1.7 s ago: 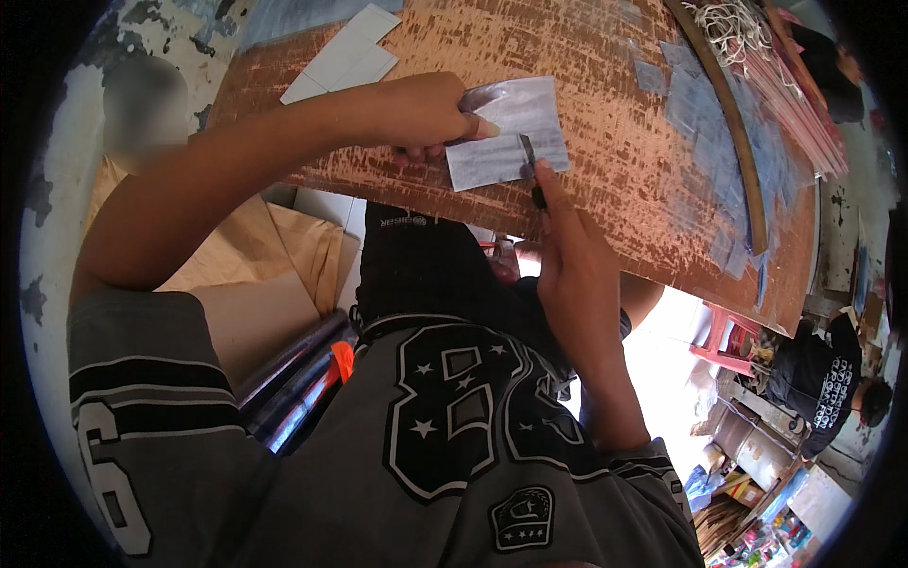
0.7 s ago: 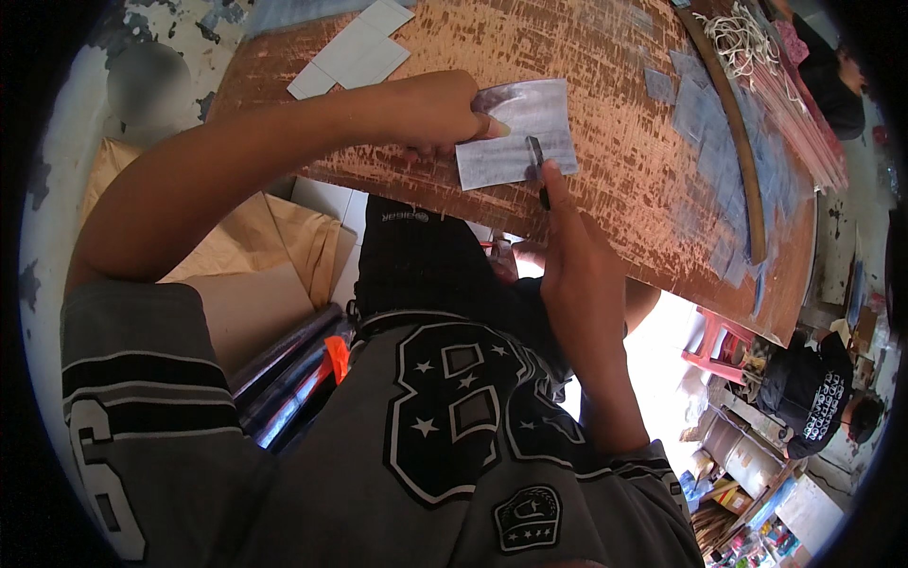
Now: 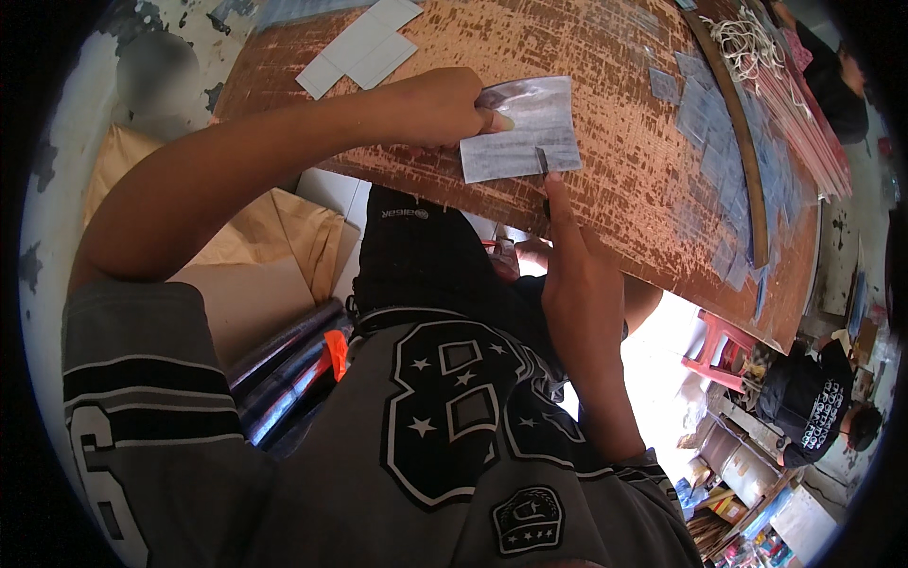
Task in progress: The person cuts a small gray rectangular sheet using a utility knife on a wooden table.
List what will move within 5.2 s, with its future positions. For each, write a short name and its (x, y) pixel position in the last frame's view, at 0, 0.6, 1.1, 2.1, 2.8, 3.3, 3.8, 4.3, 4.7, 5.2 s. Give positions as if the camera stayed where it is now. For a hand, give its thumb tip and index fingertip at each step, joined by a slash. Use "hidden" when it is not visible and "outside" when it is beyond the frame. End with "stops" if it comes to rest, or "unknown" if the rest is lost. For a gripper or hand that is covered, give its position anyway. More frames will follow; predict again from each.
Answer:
red utility knife: (548, 199) (551, 221) (562, 200) (550, 177) (554, 213) (559, 222) (561, 187) (552, 174) stops
right hand: (567, 250)/(558, 184) (571, 274)/(561, 208) (569, 262)/(571, 190) (541, 244)/(560, 163) (566, 261)/(562, 200) (571, 270)/(566, 209) (568, 248)/(570, 176) (551, 240)/(562, 158) (560, 234)/(562, 158) (561, 229)/(561, 159)

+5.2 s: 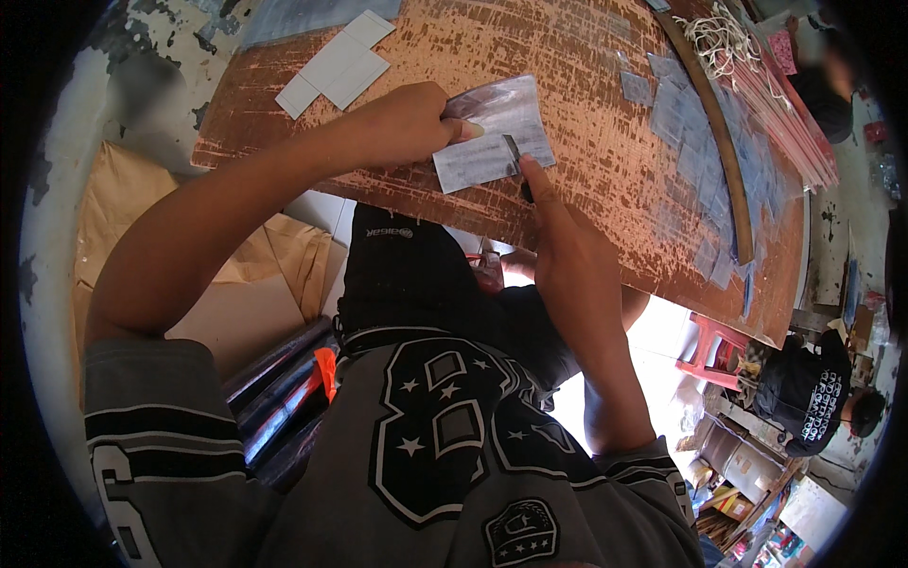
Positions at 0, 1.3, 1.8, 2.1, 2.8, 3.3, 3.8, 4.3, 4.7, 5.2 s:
translucent gray plastic sheet stack: (494, 135) (487, 130) (490, 130) (479, 99) (446, 156) (450, 192) (484, 182) (509, 209) (510, 247) (526, 279)
red utility knife: (525, 183) (528, 226) (653, 172) (651, 168) (662, 193) stops
left hand: (476, 135)/(439, 139) (470, 133)/(429, 129) (473, 133)/(437, 141) (463, 109)/(444, 139) (436, 180)/(458, 181) (440, 229)/(478, 242) (472, 212)/(495, 224) (490, 227)/(492, 226) (477, 266)/(485, 248) (499, 295)/(493, 294)
right hand: (536, 237)/(533, 166) (552, 275)/(544, 212) (649, 200)/(672, 170) (647, 188)/(672, 165) (536, 199)/(533, 174) (532, 196)/(509, 220) (556, 194)/(522, 208) (592, 196)/(577, 207) (596, 250)/(565, 264) (584, 248)/(565, 261)

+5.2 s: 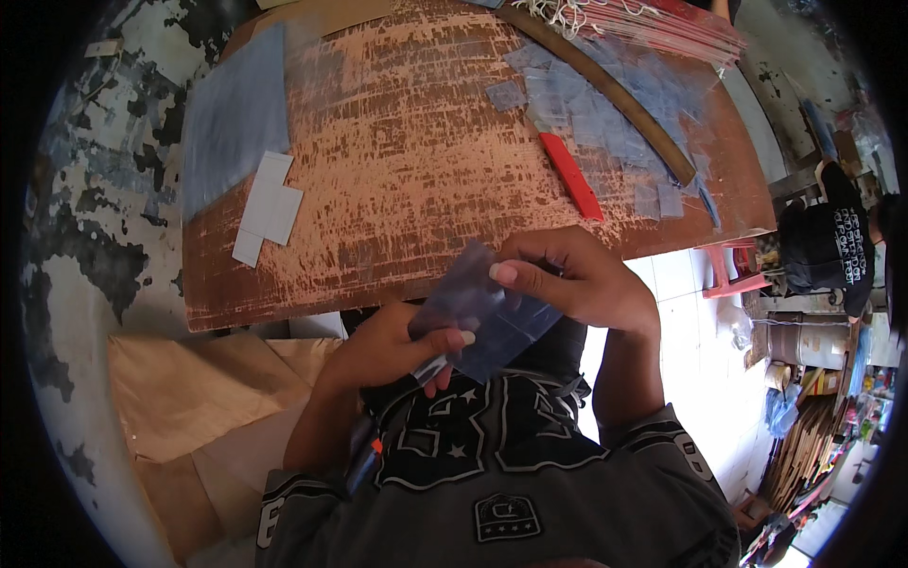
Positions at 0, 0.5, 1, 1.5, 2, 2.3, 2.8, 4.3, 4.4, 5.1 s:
translucent gray plastic sheet stack: (478, 315) (488, 335) (475, 328) (459, 230) (432, 237) (433, 243) (457, 215) (455, 237) (454, 236) (438, 240)
left hand: (466, 336)/(467, 336) (464, 367)/(460, 377) (442, 369)/(451, 359) (362, 282)/(409, 250) (365, 276)/(415, 249) (381, 287)/(437, 253) (403, 239)/(389, 206) (378, 218)/(390, 213) (378, 220)/(389, 214) (363, 224)/(373, 218)
right hand: (500, 271)/(500, 286) (512, 297)/(511, 308) (495, 284)/(491, 295) (542, 201)/(531, 221) (518, 204)/(486, 217) (519, 208)/(489, 210) (540, 191)/(518, 178) (529, 210)/(515, 204) (529, 209)/(514, 204) (519, 206)/(496, 200)

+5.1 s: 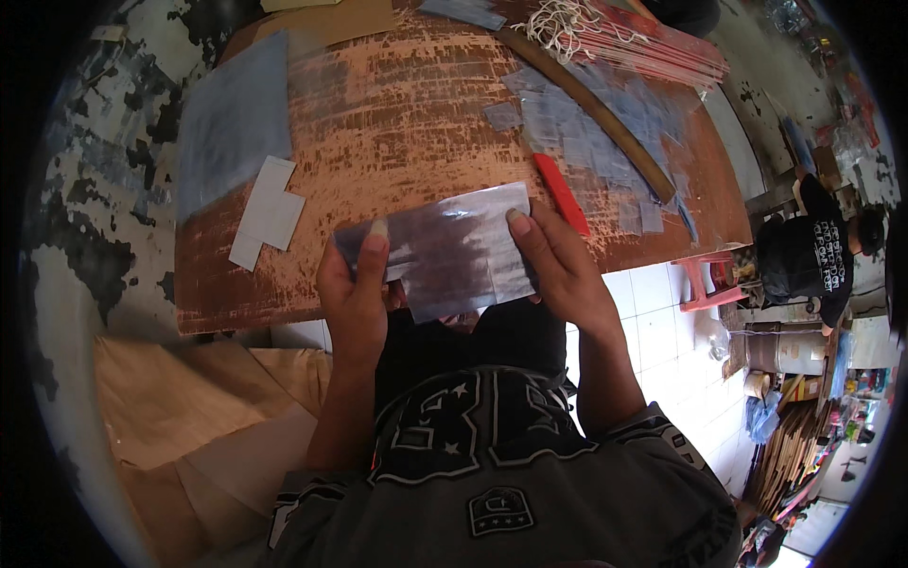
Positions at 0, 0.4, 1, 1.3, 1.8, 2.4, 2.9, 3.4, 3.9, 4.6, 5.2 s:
translucent gray plastic sheet stack: (443, 250) (429, 253) (427, 253) (427, 252) (434, 252) (451, 232) (448, 244) (467, 232) (485, 214) (448, 256) (447, 237)
left hand: (372, 232)/(379, 227) (359, 232)/(368, 228) (357, 236)/(364, 231) (355, 236)/(362, 232) (355, 233)/(365, 224) (334, 237)/(352, 241) (341, 248)/(359, 257) (305, 246)/(323, 279) (284, 230)/(312, 210) (337, 235)/(340, 247) (308, 238)/(318, 256)
right hand: (519, 220)/(496, 214) (500, 222)/(480, 228) (493, 231)/(473, 238) (489, 241)/(469, 250) (497, 241)/(470, 254) (521, 225)/(496, 234) (520, 227)/(496, 238) (539, 214)/(517, 228) (552, 205)/(524, 211) (517, 231)/(496, 238) (520, 224)/(495, 229)

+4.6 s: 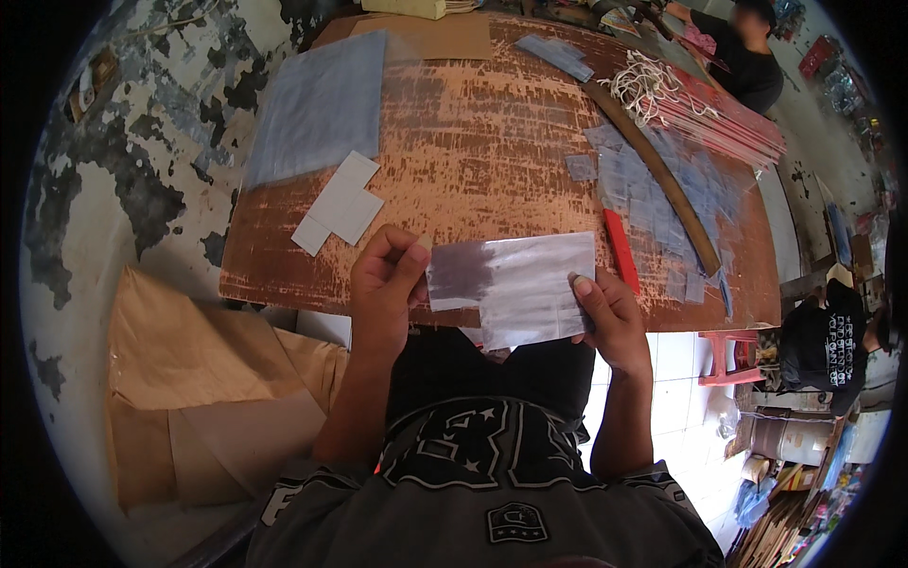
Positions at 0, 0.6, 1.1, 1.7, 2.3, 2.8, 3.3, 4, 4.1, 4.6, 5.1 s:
translucent gray plastic sheet stack: (516, 287) (517, 270) (561, 240) (536, 265) (529, 266) (524, 265) (509, 261) (548, 242) (548, 243) (567, 239) (572, 247)
left hand: (419, 244)/(417, 255) (391, 238)/(395, 258) (375, 240)/(371, 255) (444, 237)/(443, 239) (424, 229)/(431, 247) (410, 231)/(427, 235) (397, 231)/(421, 222) (307, 227)/(311, 248) (304, 231)/(312, 258) (476, 394)/(500, 380) (439, 315)/(436, 290)
right hand: (581, 278)/(558, 280) (586, 272)/(560, 272) (623, 258)/(597, 248) (603, 266)/(577, 262) (595, 267)/(570, 266) (590, 263)/(564, 259) (579, 263)/(551, 257) (611, 255)/(588, 241) (612, 251)/(588, 240) (627, 256)/(604, 245) (634, 259)/(606, 261)

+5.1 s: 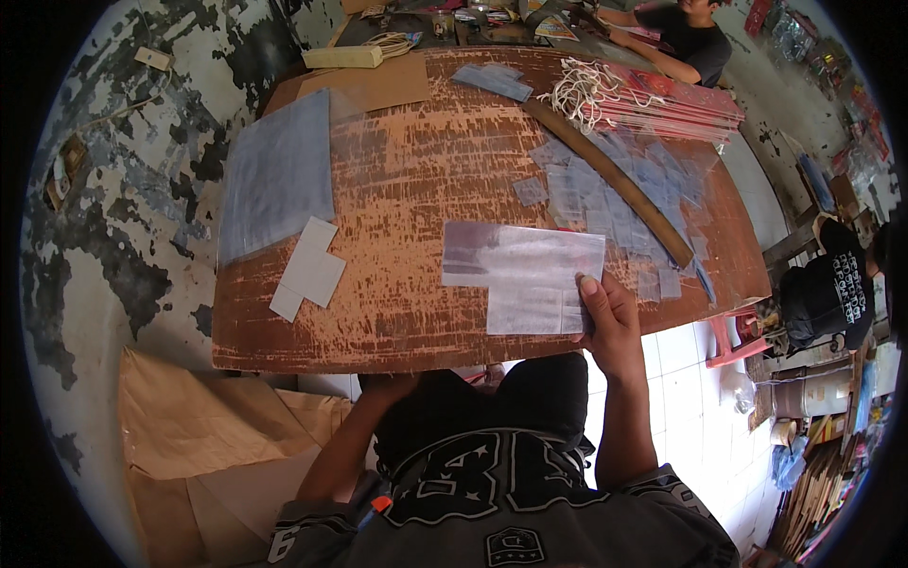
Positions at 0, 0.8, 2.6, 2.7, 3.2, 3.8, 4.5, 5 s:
translucent gray plastic sheet stack: (526, 274) (505, 296) (496, 312) (497, 310) (506, 303) (508, 267) (492, 286) (484, 308)
left hand: (424, 358)/(417, 334) (381, 308)/(366, 289) (370, 320)/(352, 297) (372, 319)/(354, 296) (402, 327)/(384, 300) (404, 382)/(397, 357) (400, 277)/(419, 261) (434, 294)/(438, 285)
right hand: (590, 273)/(564, 280) (574, 289)/(550, 302) (558, 307)/(534, 308) (558, 307)/(535, 309) (564, 299)/(544, 307) (572, 265)/(548, 267) (557, 278)/(537, 288) (546, 296)/(528, 308)

